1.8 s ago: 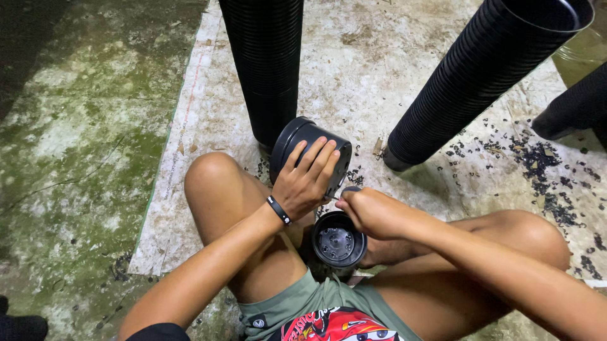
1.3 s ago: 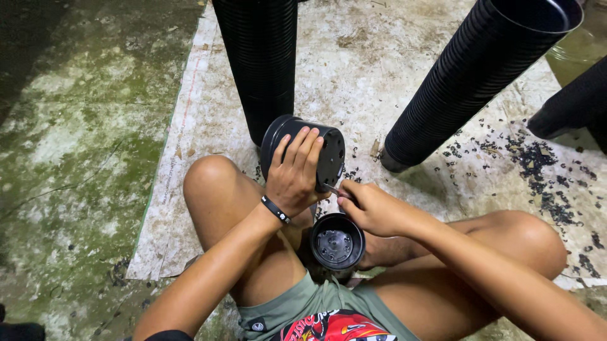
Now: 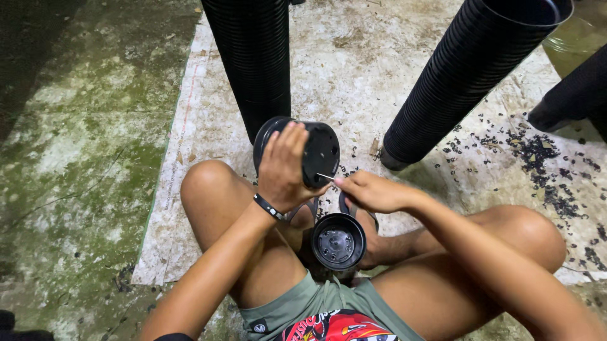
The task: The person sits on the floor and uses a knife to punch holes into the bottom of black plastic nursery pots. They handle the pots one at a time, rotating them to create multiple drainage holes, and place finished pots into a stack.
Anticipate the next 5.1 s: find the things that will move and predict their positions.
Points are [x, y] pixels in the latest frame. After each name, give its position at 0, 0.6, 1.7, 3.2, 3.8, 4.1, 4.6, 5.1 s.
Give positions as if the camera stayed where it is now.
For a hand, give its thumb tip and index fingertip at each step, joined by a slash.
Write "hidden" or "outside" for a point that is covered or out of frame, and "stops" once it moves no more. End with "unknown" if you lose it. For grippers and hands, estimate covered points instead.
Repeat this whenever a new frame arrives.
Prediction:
small knife: [330, 179] [354, 163] [331, 187] [339, 191] [341, 201] [362, 188] [343, 192] [340, 192]
black plastic nursery pot: [298, 154] [309, 154] [298, 141] [303, 148] [311, 151] [295, 149] [296, 144] [312, 147]
left hand: [328, 182]/[304, 129] [331, 181]/[287, 123] [319, 169]/[329, 152] [325, 172]/[333, 154] [327, 179]/[336, 162] [333, 184]/[298, 140] [321, 168]/[323, 151] [333, 177]/[343, 163]
right hand: [337, 181]/[355, 206] [357, 170]/[366, 176] [330, 188]/[348, 204] [345, 203]/[357, 202] [348, 203]/[350, 217] [369, 192]/[373, 205] [352, 206]/[360, 205] [344, 201]/[357, 206]

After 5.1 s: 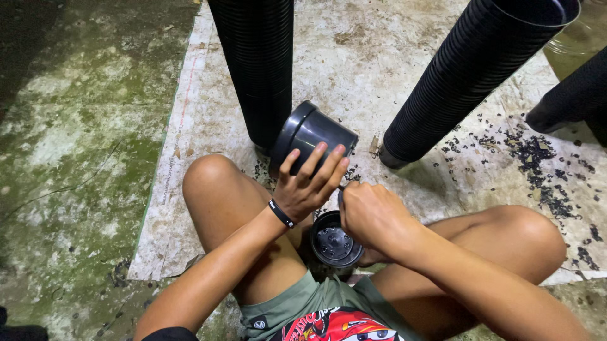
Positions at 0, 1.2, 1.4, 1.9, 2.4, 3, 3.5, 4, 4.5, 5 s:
small knife: [341, 189] [383, 156] [377, 160] [430, 138] [387, 186] [376, 196] [375, 193] [381, 194] [412, 172] [478, 162]
black plastic nursery pot: [314, 143] [311, 148] [334, 195] [365, 164] [332, 210] [325, 213] [325, 213] [331, 213] [358, 170] [370, 85]
left hand: [335, 174]/[346, 159] [343, 187]/[300, 135] [343, 183]/[316, 151] [317, 184]/[320, 182] [349, 217]/[342, 186] [343, 217]/[334, 185] [341, 216]/[332, 185] [346, 214]/[336, 184] [303, 181]/[320, 170] [389, 119]/[373, 105]
right hand: [345, 198]/[358, 203] [379, 168]/[372, 174] [350, 200]/[375, 145] [386, 163]/[400, 137] [348, 235]/[378, 190] [342, 240]/[367, 198] [343, 238]/[362, 191] [347, 238]/[373, 196] [355, 201]/[410, 140] [440, 165]/[455, 163]

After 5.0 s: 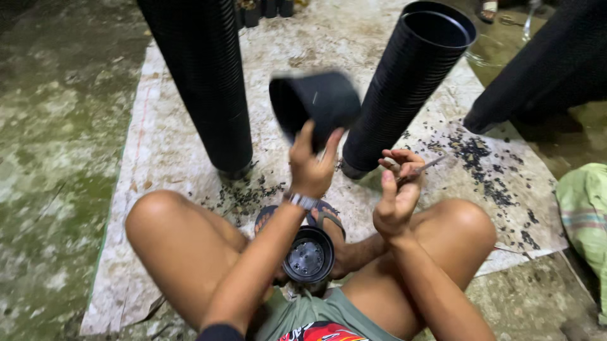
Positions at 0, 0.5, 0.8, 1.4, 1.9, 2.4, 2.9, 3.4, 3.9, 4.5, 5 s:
small knife: [419, 169] [432, 167] hidden hidden hidden hidden [335, 140] [336, 119] [322, 160] [322, 175] [326, 177]
black plastic nursery pot: [315, 106] [462, 20] hidden hidden hidden hidden hidden [447, 28] stops
black plastic nursery pot: [307, 255] [307, 255] [307, 255] [303, 253] [303, 248] [303, 250] [304, 211] [314, 160] [289, 196] [289, 202] [291, 205]
left hand: [340, 134]/[325, 122] [465, 52]/[469, 17] [357, 195]/[365, 177] [307, 293]/[303, 277] [313, 278]/[299, 275] [312, 282]/[294, 281] [306, 213]/[303, 214] [312, 177]/[281, 151] [333, 216]/[282, 158] [327, 221]/[287, 165] [325, 227]/[296, 167]
right hand: [388, 173]/[400, 171] [395, 170]/[405, 170] [404, 163]/[396, 167] [300, 240]/[306, 211] [307, 224]/[312, 219] [310, 227]/[308, 221] [324, 149]/[326, 159] [330, 176]/[340, 127] [322, 184]/[331, 159] [324, 184]/[337, 175] [326, 177]/[335, 172]

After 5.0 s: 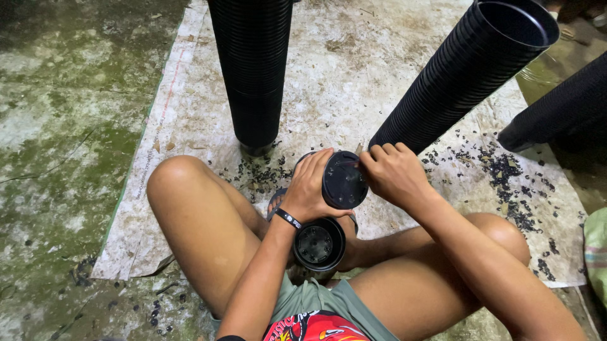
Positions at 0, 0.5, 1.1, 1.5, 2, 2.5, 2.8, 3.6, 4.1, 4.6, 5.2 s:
small knife: [360, 164] [358, 166] [356, 169] [355, 168] [349, 184] [346, 183] hidden hidden [367, 185] [366, 167] [363, 180]
black plastic nursery pot: [340, 180] [345, 187] [337, 185] [325, 158] [337, 141] [340, 144] [333, 156] [334, 165] [339, 180] [332, 159] [334, 155]
left hand: [351, 214]/[331, 150] [349, 219]/[339, 157] [348, 214]/[345, 157] [340, 174]/[357, 155] [336, 169]/[347, 159] [336, 166]/[348, 155] [338, 190]/[321, 121] [335, 200]/[330, 132] [336, 210]/[339, 148] [342, 199]/[354, 144] [341, 184]/[358, 167]
right hand: [361, 165]/[370, 161] [364, 166]/[367, 159] [354, 170]/[375, 175] [355, 167]/[371, 190] [352, 178]/[367, 202] [350, 183]/[357, 214] [367, 174]/[374, 202] [387, 171]/[389, 166] [367, 185]/[391, 181] [367, 171]/[383, 184] [365, 179]/[379, 199]

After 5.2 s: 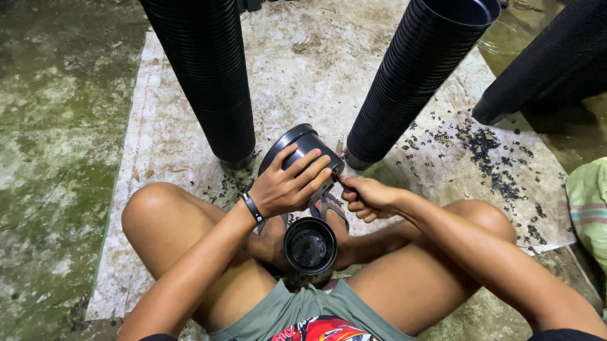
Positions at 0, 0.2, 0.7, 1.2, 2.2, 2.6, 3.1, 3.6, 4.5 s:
small knife: [340, 179] [344, 183] [346, 188] [343, 175] [342, 191] [346, 181] [336, 177] [324, 188] [317, 190]
black plastic nursery pot: [303, 161] [304, 156] [307, 159] [299, 156] [305, 170] [306, 163] [296, 159] [299, 170] [303, 178]
left hand: [314, 189]/[328, 169] [314, 184]/[325, 168] [320, 197]/[322, 187] [317, 186]/[307, 159] [314, 196]/[322, 183] [325, 195]/[317, 162] [316, 189]/[281, 133] [314, 200]/[290, 138] [316, 206]/[297, 148]
right hand: [343, 178]/[359, 196] [347, 176]/[361, 195] [350, 182]/[362, 206] [346, 166]/[344, 187] [346, 187]/[357, 202] [349, 175]/[356, 193] [342, 185]/[346, 190] [332, 192]/[342, 190] [323, 191]/[337, 185]

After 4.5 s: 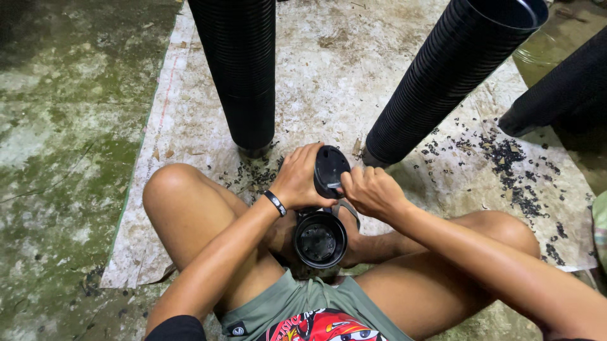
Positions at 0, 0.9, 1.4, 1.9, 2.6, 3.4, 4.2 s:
small knife: [336, 186] [338, 191] [336, 193] [342, 187] [336, 197] [332, 196] [364, 154]
black plastic nursery pot: [322, 172] [323, 182] [318, 160] [315, 159] [320, 150] [319, 155] [321, 146]
left hand: [334, 201]/[320, 142] [332, 209]/[321, 152] [330, 197]/[345, 152] [333, 194]/[331, 140] [329, 172]/[338, 152] [330, 175]/[337, 154] [333, 171]/[292, 117]
right hand: [341, 187]/[357, 182] [342, 192]/[360, 188] [338, 191]/[344, 212] [344, 192]/[356, 188] [338, 195]/[349, 210] [334, 193]/[333, 203] [361, 162]/[356, 167]

